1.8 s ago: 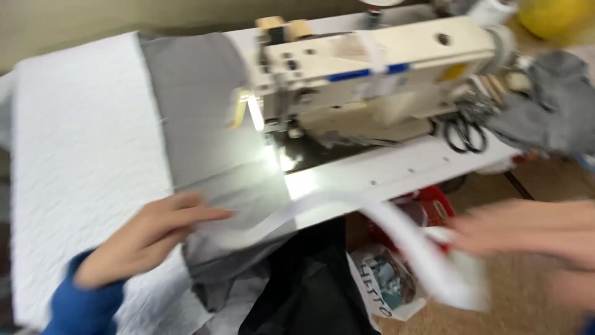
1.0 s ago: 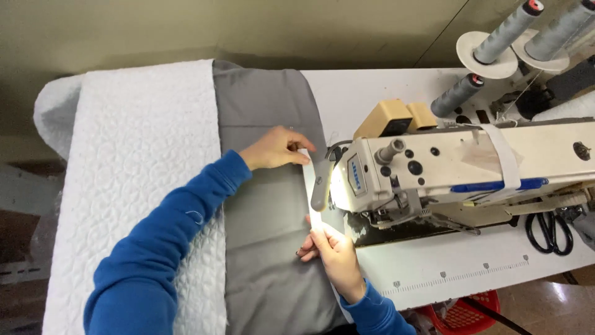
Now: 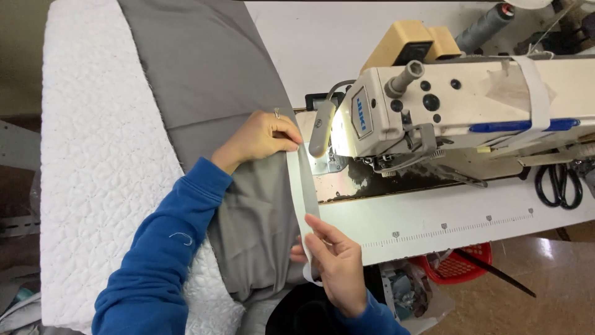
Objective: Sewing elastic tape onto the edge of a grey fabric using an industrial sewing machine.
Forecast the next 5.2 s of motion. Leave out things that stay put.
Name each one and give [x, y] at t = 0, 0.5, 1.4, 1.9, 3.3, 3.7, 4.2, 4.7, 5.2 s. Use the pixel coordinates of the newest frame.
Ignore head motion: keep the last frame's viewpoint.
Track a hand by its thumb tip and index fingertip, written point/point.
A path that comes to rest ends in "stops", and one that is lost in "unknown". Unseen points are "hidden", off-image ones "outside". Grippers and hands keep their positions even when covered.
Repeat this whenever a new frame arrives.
white elastic tape: [299, 203] [290, 192] [307, 183] [304, 181] [305, 181] [304, 183] [300, 182] hidden hidden
grey fabric with white quilted panel: [186, 163] [189, 162] [191, 168] [190, 172] [194, 169] [197, 169] [198, 168] [194, 169] [190, 177]
left hand: [298, 149]/[300, 144] [293, 141]/[297, 139] [295, 139]/[301, 141] [291, 145]/[298, 133] [295, 151]/[282, 151] [300, 157]/[297, 145] [300, 149]/[287, 151] [284, 138]/[279, 150] [285, 165]/[288, 151]
right hand: [309, 238]/[307, 219] [301, 234]/[298, 219] [332, 221]/[323, 212] [320, 214]/[334, 210] [317, 201]/[326, 207] [314, 204]/[328, 200] [308, 206]/[321, 206] [317, 207]/[306, 196] [321, 223]/[309, 203]

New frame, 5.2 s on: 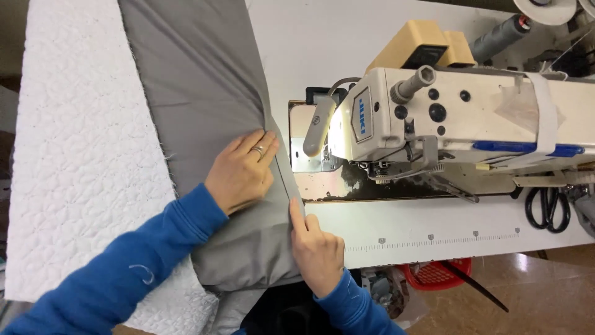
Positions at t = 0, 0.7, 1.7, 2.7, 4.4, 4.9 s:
grey fabric with white quilted panel: [172, 158] [203, 114] [214, 128] [221, 128] [197, 157] [207, 198]
left hand: [273, 158]/[278, 144] [323, 162]/[323, 118] [329, 170]/[328, 109] [329, 170]/[327, 110] [40, 78]/outside [1, 208]/outside
right hand: [304, 222]/[294, 200] [327, 212]/[323, 184] [333, 210]/[328, 184] [335, 209]/[327, 184] unknown

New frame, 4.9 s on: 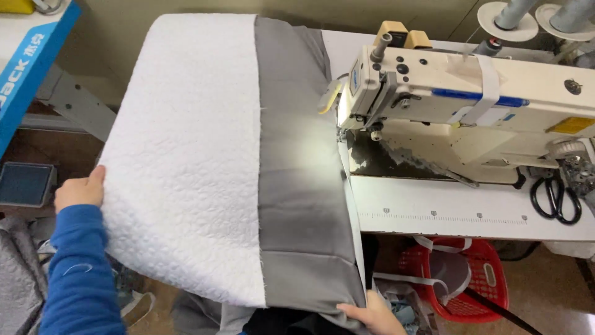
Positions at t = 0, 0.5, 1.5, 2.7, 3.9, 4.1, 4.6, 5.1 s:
white elastic tape: [357, 237] [345, 267] [341, 217] [350, 247] [379, 277] [380, 284] [401, 254] [399, 242]
grey fabric with white quilted panel: [244, 167] [250, 157] [251, 161] [248, 172] [248, 163] [247, 166] stops
left hand: [105, 168]/[94, 189] [329, 234]/[337, 248] [339, 242]/[342, 239] outside [329, 260]/[343, 258] [357, 264]/[354, 258] [353, 280]/[348, 276] [354, 286]/[353, 291]
right hand: [337, 299]/[335, 294] [362, 306]/[347, 322] [367, 245]/[368, 271] [351, 281]/[336, 273] [342, 294]/[341, 271] [350, 306]/[345, 274] [342, 299]/[342, 294] [349, 249]/[343, 245]

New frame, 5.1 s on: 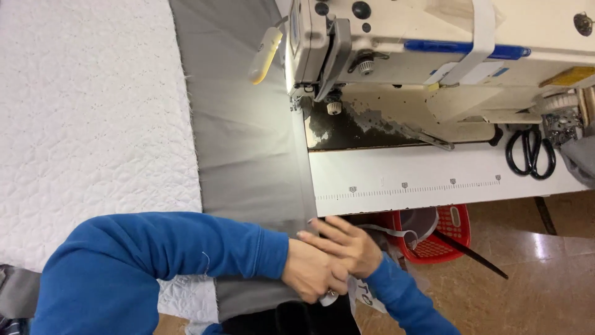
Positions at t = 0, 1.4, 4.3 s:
white elastic tape: [372, 228] hidden [324, 238]
grey fabric with white quilted panel: [186, 158] [181, 80] [164, 163]
left hand: [324, 285]/[324, 289] [280, 69]/[288, 69] [213, 197]/[243, 188]
right hand: [317, 244]/[309, 241] [305, 225]/[294, 226] [350, 294]/[335, 307]

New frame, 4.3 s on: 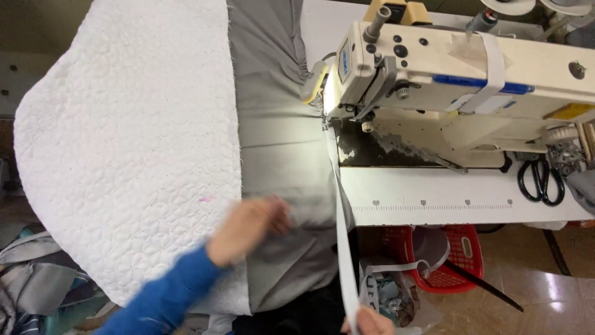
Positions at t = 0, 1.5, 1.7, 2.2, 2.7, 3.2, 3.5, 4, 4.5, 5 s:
white elastic tape: [344, 247] [350, 257] [381, 257] [395, 262] [396, 254] [392, 253] [392, 243] [405, 213] hidden hidden
grey fabric with white quilted panel: [214, 163] [240, 180] [236, 176] [242, 178] [236, 178] [231, 178] [236, 171] [231, 134] [234, 104] [236, 100]
left hand: [251, 197]/[278, 191] outside [372, 306]/[371, 313] [335, 278]/[343, 272] [346, 287]/[353, 284] [345, 293]/[338, 293] [345, 278]/[352, 280] [319, 112]/[308, 80] [324, 71]/[316, 75] [322, 31]/[318, 37]
right hand: [368, 302]/[354, 314] [352, 298]/[360, 310] [366, 322]/[357, 305] [356, 312]/[355, 292] [356, 311]/[354, 297] [347, 309]/[342, 309] [351, 273]/[345, 258] [367, 271]/[341, 259] [337, 224]/[320, 228] [331, 175]/[319, 177]

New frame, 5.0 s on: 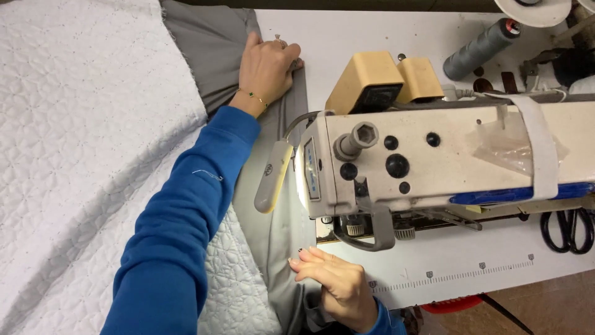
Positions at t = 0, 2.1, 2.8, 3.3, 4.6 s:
white elastic tape: hidden hidden [325, 316] outside outside
grey fabric with white quilted panel: [186, 167] [193, 220] [186, 263] [185, 301] [190, 292]
left hand: [291, 56]/[286, 65] outside outside outside outside

